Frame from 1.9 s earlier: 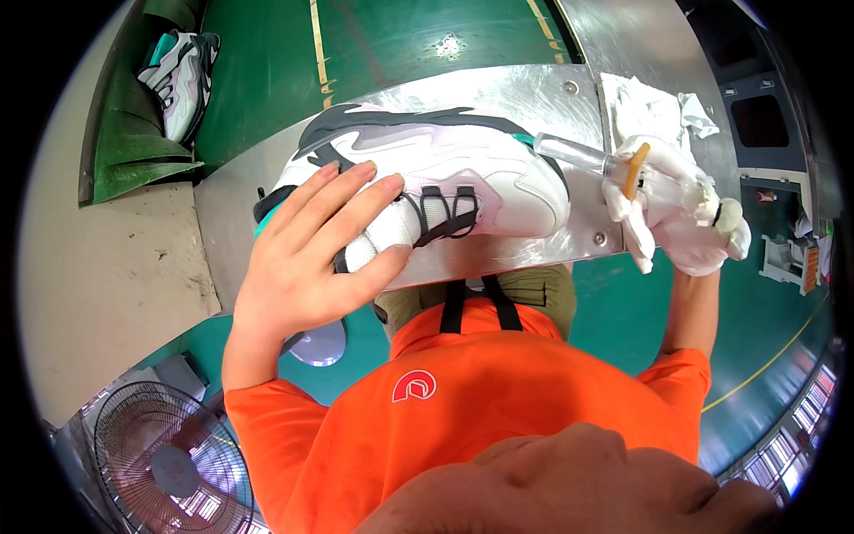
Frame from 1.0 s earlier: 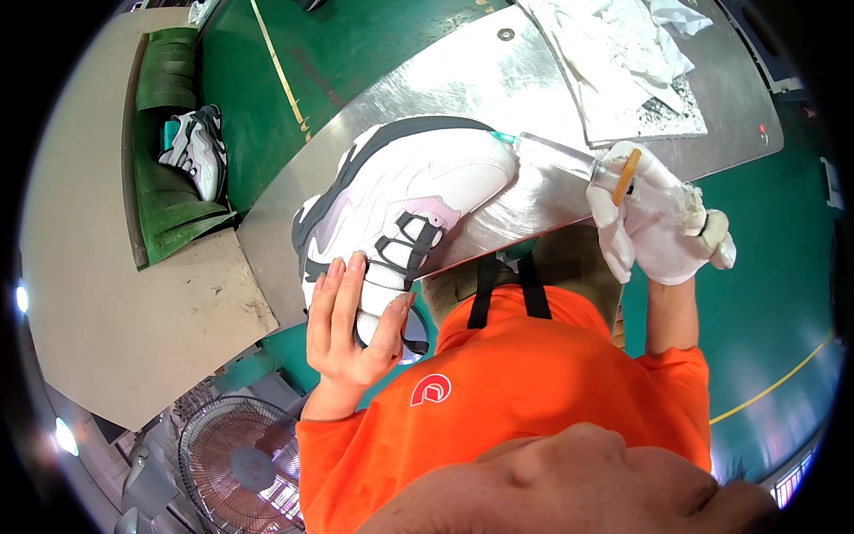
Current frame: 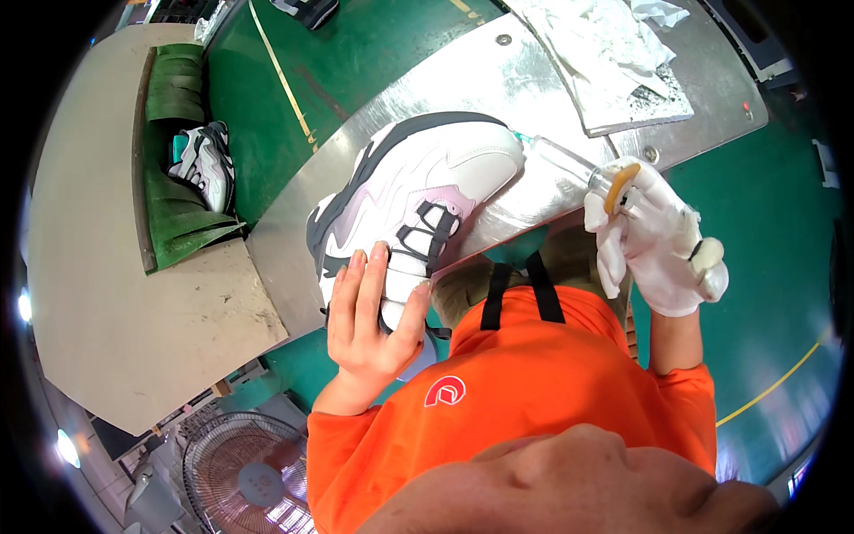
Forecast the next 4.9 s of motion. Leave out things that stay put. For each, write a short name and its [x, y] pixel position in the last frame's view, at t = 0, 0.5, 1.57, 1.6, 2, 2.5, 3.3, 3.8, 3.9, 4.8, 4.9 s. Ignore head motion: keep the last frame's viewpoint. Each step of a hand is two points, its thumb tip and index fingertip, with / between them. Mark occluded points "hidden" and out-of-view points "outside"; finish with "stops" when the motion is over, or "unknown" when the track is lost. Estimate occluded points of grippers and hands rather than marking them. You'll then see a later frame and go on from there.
white, lilac and black sneaker: [407, 207] [414, 174] [369, 174] [361, 178] [297, 212] [321, 218] [417, 191] stops
clear syringe with green tip: [598, 180] [575, 176] [559, 163] [560, 165] [277, 195] [241, 209] outside [571, 109] [548, 120] [498, 137] [496, 137]
left hand: [410, 284]/[420, 280] [382, 253]/[358, 216] [461, 113]/[460, 92] [449, 112]/[450, 89] [183, 202]/[191, 149] [173, 254]/[189, 203] [338, 254]/[346, 245] [407, 188]/[370, 162] [407, 180]/[367, 159] [398, 174]/[368, 153] [398, 172]/[369, 152]
right hand: [710, 273]/[599, 173] [625, 271]/[581, 188] [640, 313]/[562, 163] [658, 327]/[565, 159] [331, 247]/[288, 177] [271, 256]/[262, 174] outside [572, 211]/[574, 110] [526, 231]/[548, 118] [474, 224]/[480, 141] [479, 221]/[481, 139]

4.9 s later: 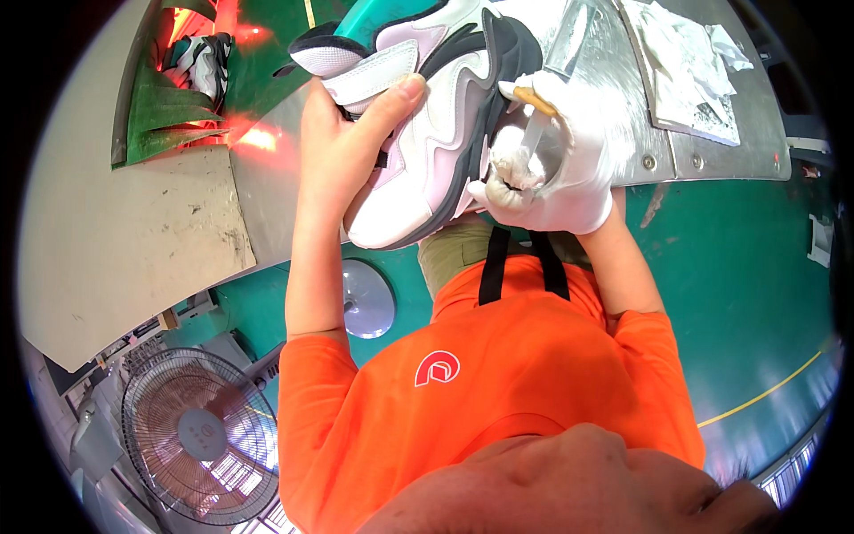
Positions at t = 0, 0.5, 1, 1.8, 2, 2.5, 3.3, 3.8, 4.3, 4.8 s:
white, lilac and black sneaker: [424, 120] [331, 50] [236, 54] [194, 65] stops
white, lilac and black sneaker: outside outside outside [408, 1] [443, 119] [448, 131] [441, 130] [420, 124] [390, 123] [385, 122]
clear syringe with green tip: [550, 80] [640, 73] [674, 118] [657, 80] [692, 100] [688, 131] [722, 207] [658, 110] [510, 61] [493, 58]
left hand: [420, 81]/[385, 56] [295, 25]/[275, 36] [210, 6]/[203, 9] [351, 68]/[346, 46] [394, 183]/[391, 187] [416, 208]/[421, 217] [400, 200]/[409, 217] [406, 202]/[410, 209] [404, 205]/[402, 203] [402, 203]/[399, 201]
right hand: [492, 168]/[539, 73] [578, 145]/[636, 68] [609, 166]/[676, 116] [594, 121]/[653, 72] [636, 157]/[683, 94] [657, 210]/[691, 125] [732, 325]/[726, 187] [780, 292]/[664, 104] [697, 102]/[508, 41] [683, 104]/[490, 34]

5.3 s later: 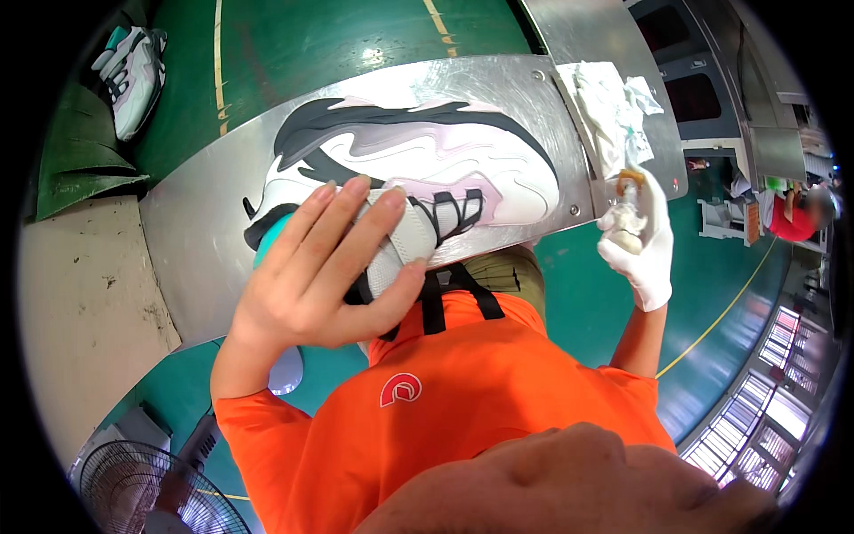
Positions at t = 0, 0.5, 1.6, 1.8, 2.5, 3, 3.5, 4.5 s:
white, lilac and black sneaker: [414, 180] [392, 171] [349, 168] [360, 164] [385, 164] [402, 163] [436, 160] [433, 196]
clear syringe with green tip: [630, 174] [591, 145] [488, 111] [500, 112] [552, 122] [585, 137] [599, 155] [596, 209]
left hand: [389, 259]/[408, 255] [393, 247]/[406, 256] [404, 249]/[412, 253] [398, 248]/[411, 255] [392, 246]/[412, 247] [389, 246]/[406, 235] [386, 229]/[407, 172] [418, 283]/[414, 259]
right hand: [600, 243]/[631, 171] [681, 256]/[587, 126] [706, 191]/[561, 96] [700, 168]/[591, 124] [685, 159]/[622, 146] [707, 184]/[594, 111] [705, 216]/[594, 138] [665, 278]/[589, 199]

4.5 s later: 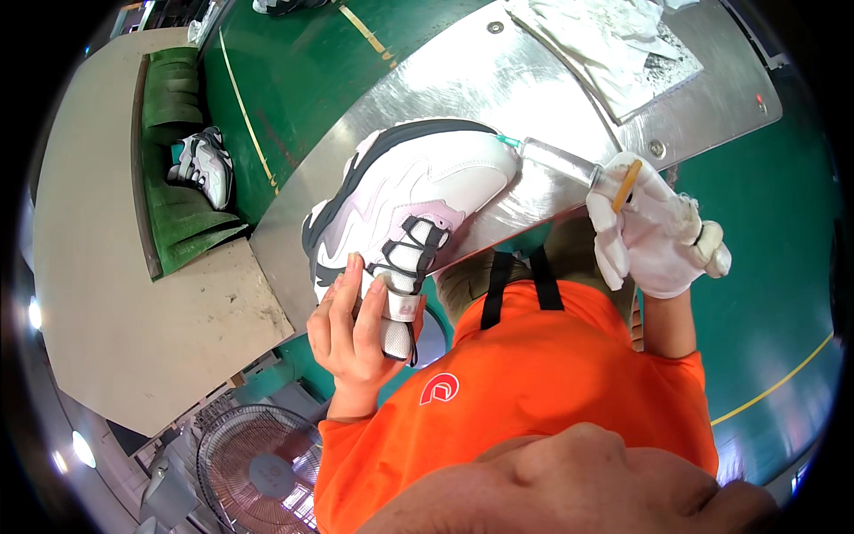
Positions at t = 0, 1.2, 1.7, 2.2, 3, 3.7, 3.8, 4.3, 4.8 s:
white, lilac and black sneaker: [400, 214] [392, 188] [380, 154] [373, 163] [277, 225] [370, 190] [375, 181] stops
clear syringe with green tip: [600, 178] [574, 197] [546, 203] [550, 195] [272, 156] [302, 44] outside [534, 105] [450, 102]
left hand: [405, 292]/[375, 277] [375, 268]/[339, 227] [320, 232]/[308, 157] [463, 100]/[471, 81] [172, 218]/[190, 141] [249, 187]/[279, 173] [285, 208]/[310, 209] [382, 168]/[339, 144] [345, 157]/[331, 147]
right hand: [734, 274]/[593, 164] [614, 356]/[574, 211] [567, 330]/[535, 212] [583, 321]/[545, 203] [357, 284]/[301, 129] [346, 68]/[332, 35] [446, 24]/outside [532, 223]/[528, 104] [443, 198]/[420, 127]

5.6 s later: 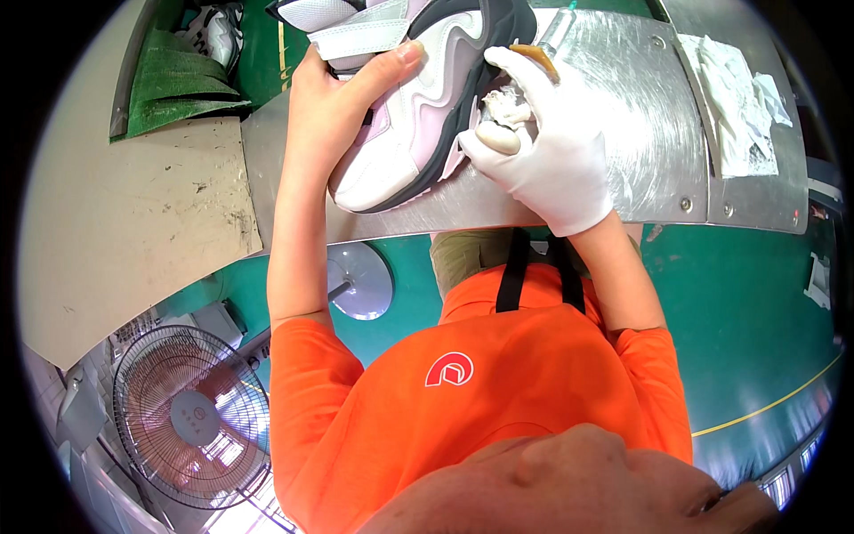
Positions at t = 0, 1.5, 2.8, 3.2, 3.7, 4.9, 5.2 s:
white, lilac and black sneaker: [414, 100] [410, 92] [414, 77] [394, 58] [264, 11] [236, 32] [236, 32]
clear syringe with green tip: [543, 53] [558, 57] [551, 54] [620, 73] [718, 115] [592, 180] [610, 200]
left hand: [413, 55]/[387, 41] [383, 36]/[368, 31] [396, 43]/[381, 28] [367, 28]/[361, 24] outside/[230, 7] [576, 84]/[612, 117] [568, 91]/[615, 127]
right hand: [475, 135]/[496, 58] [497, 132]/[518, 57] [483, 133]/[503, 55] [546, 134]/[593, 60] [649, 157]/[713, 108] [582, 211]/[601, 195] [656, 230]/[634, 208]

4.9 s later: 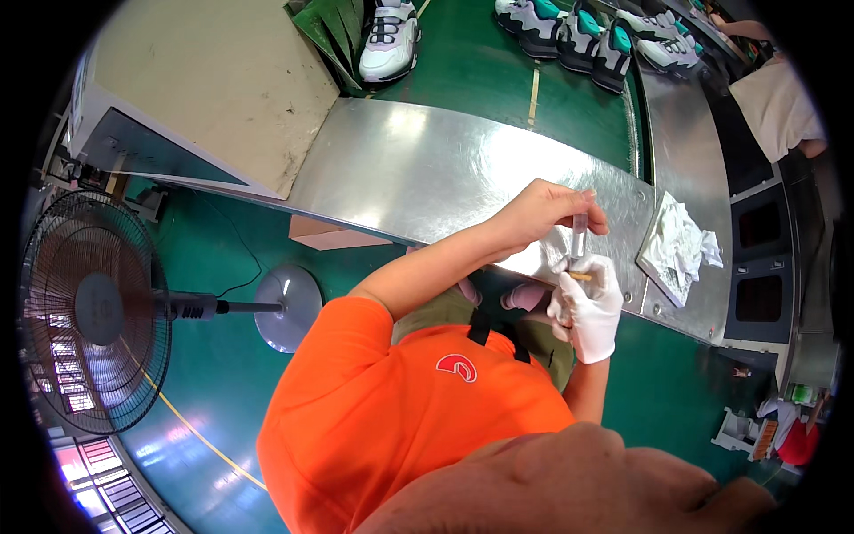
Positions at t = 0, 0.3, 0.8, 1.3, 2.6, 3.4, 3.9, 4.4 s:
clear syringe with green tip: [578, 254] [591, 259] [589, 254] [591, 254] [663, 299] [706, 286] [662, 261] [630, 236]
small crumpled white cloth: [711, 248] [711, 248] [711, 248] [711, 248] [711, 248] [717, 252] [717, 226] [717, 226]
left hand: [594, 193]/[601, 222] [593, 191]/[606, 220] [597, 189]/[605, 215] [599, 199]/[608, 218] [666, 234]/[666, 224] [712, 247]/[706, 241] [679, 221]/[663, 233] [638, 171]/[641, 195]
right hand: [564, 274]/[578, 269] [614, 284]/[602, 271] [581, 268]/[589, 263] [573, 277]/[588, 269] [666, 305]/[661, 304] [705, 295]/[704, 293] [650, 273]/[659, 272] [616, 256]/[627, 248]

